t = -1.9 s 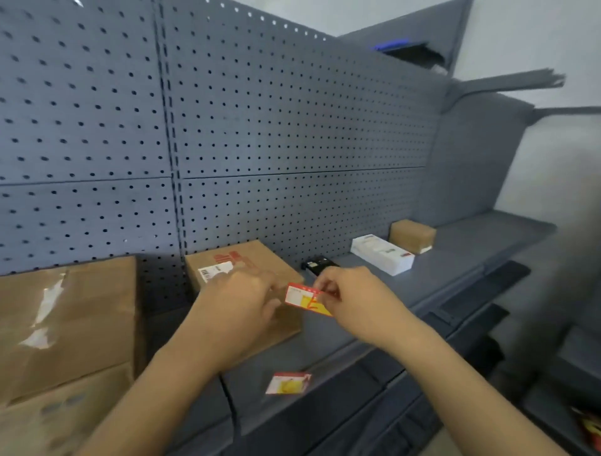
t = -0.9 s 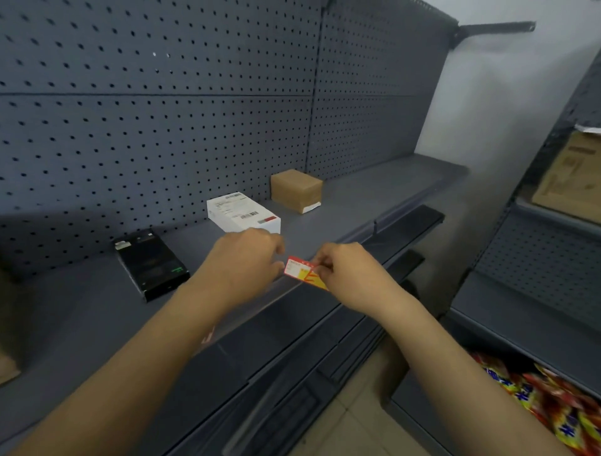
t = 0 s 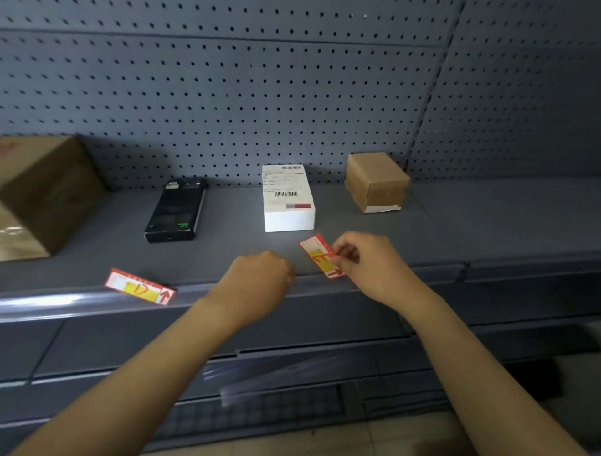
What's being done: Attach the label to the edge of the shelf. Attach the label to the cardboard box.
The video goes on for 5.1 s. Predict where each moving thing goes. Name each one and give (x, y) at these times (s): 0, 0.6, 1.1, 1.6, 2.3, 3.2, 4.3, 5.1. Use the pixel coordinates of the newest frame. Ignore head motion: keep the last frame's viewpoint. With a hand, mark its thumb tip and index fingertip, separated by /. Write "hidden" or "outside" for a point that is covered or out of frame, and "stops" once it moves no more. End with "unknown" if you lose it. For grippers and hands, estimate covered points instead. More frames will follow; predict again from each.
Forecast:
red and yellow label marked E: (322, 257) (304, 254) (293, 265) (292, 275) hidden hidden hidden hidden
left hand: (283, 274)/(293, 272) (284, 278)/(297, 268) (280, 279)/(297, 272) (265, 277)/(276, 263) outside outside outside outside
right hand: (332, 258)/(328, 254) (314, 254)/(313, 251) (302, 262)/(300, 258) (296, 257)/(291, 236) outside outside outside outside

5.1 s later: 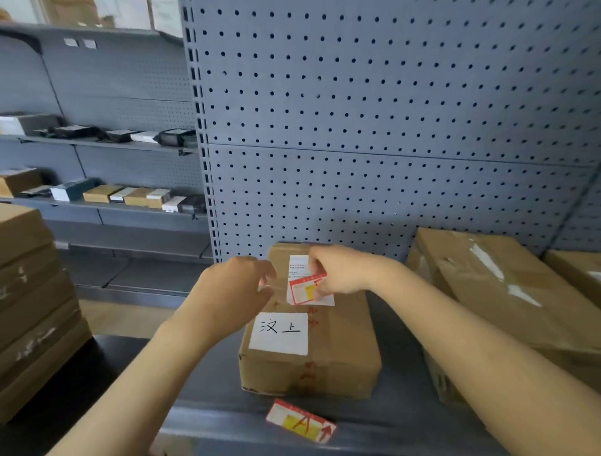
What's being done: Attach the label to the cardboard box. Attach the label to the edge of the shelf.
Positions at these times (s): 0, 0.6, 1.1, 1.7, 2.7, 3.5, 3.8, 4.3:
red and yellow label marked F: (309, 289) (519, 290) outside hidden outside outside outside outside
left hand: (272, 285)/(279, 275) (487, 295)/(490, 279) outside outside outside outside outside outside
right hand: (314, 294)/(315, 276) (561, 286)/(536, 276) outside unknown

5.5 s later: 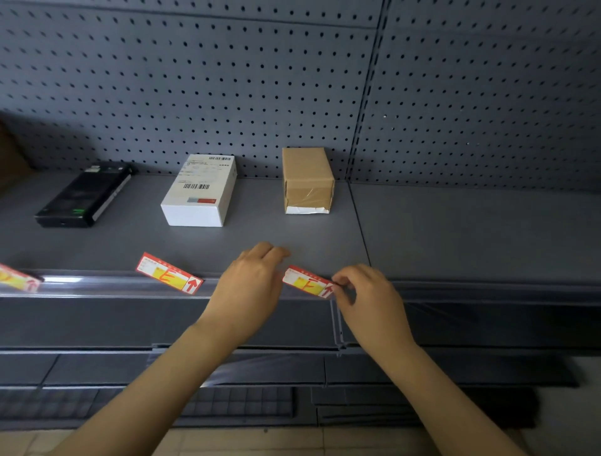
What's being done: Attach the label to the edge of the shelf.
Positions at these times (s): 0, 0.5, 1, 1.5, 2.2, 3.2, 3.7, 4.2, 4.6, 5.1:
red and yellow label marked E: (169, 274) (169, 274) (169, 274) (169, 274) (186, 279) (183, 289) (185, 290) (183, 290) (192, 290) (192, 290)
red and yellow label marked D: (16, 278) (16, 278) (16, 278) (16, 278) (16, 278) (16, 278) (16, 278) (16, 278) outside (20, 278)
left hand: (281, 267)/(292, 246) (282, 283)/(294, 282) (275, 301)/(289, 292) (277, 306)/(293, 296) (162, 275)/(173, 245) (132, 287)/(141, 286) (131, 301)/(140, 294) (118, 318)/(133, 305) (0, 288)/(17, 280) outside
right hand: (333, 289)/(334, 281) (333, 295)/(327, 293) (333, 297)/(325, 291) (330, 293)/(325, 286) (223, 296)/(218, 285) (200, 302)/(183, 290) (194, 294)/(183, 288) (184, 310)/(176, 306) (59, 298)/(55, 293) (19, 289)/(11, 286)

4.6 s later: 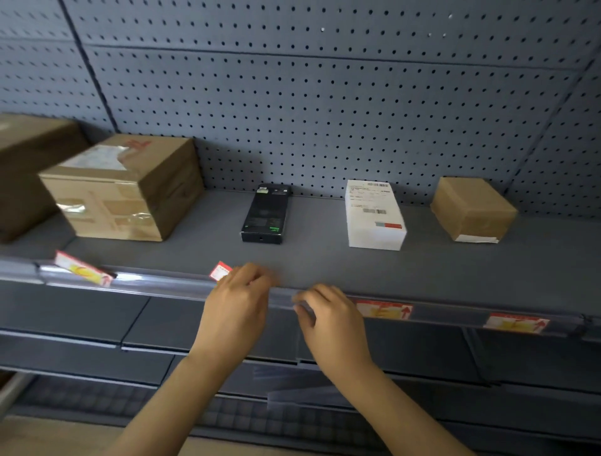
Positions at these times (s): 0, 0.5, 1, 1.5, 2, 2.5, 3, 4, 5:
red and yellow label marked D: (224, 273) (241, 287) (248, 294) (255, 299) (250, 297) (260, 298) stops
red and yellow label marked C: (84, 269) (84, 269) (84, 269) (84, 269) (84, 269) (99, 270) (108, 276) (101, 283) (99, 282)
left hand: (258, 296)/(271, 291) (208, 273)/(215, 268) (212, 285)/(219, 287) (214, 304)/(225, 299) (195, 331)/(227, 295) (84, 291)/(94, 272) (52, 263)/(60, 256) (47, 289)/(48, 283) outside
right hand: (298, 309)/(297, 305) (254, 298)/(253, 295) (271, 294)/(263, 294) (278, 307)/(265, 299) (263, 323)/(251, 303) (146, 306)/(135, 301) (94, 284)/(92, 276) (104, 288)/(93, 283) (8, 301)/outside

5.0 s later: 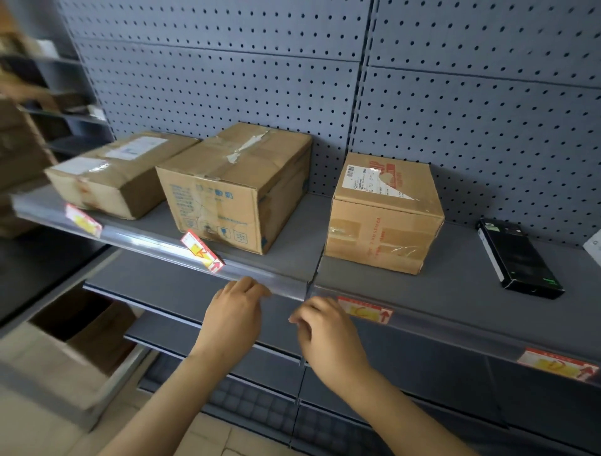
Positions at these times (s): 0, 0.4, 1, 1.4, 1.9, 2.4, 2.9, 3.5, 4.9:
red and yellow label marked B: (202, 251) (204, 255) (200, 257) (205, 262) (212, 267) (207, 266) (213, 267) stops
left hand: (247, 309)/(264, 300) (176, 257)/(190, 240) (172, 237)/(176, 238) (175, 242)/(185, 245) (178, 255)/(185, 257) (166, 275)/(177, 264) (104, 251)/(113, 243) (52, 221)/(60, 211) (43, 216)/(61, 206)
right hand: (302, 321)/(290, 318) (228, 271)/(222, 264) (212, 260)/(208, 262) (220, 260)/(213, 259) (224, 269)/(216, 262) (215, 276)/(204, 267) (142, 249)/(133, 244) (86, 228)/(79, 224) (67, 217)/(75, 212)

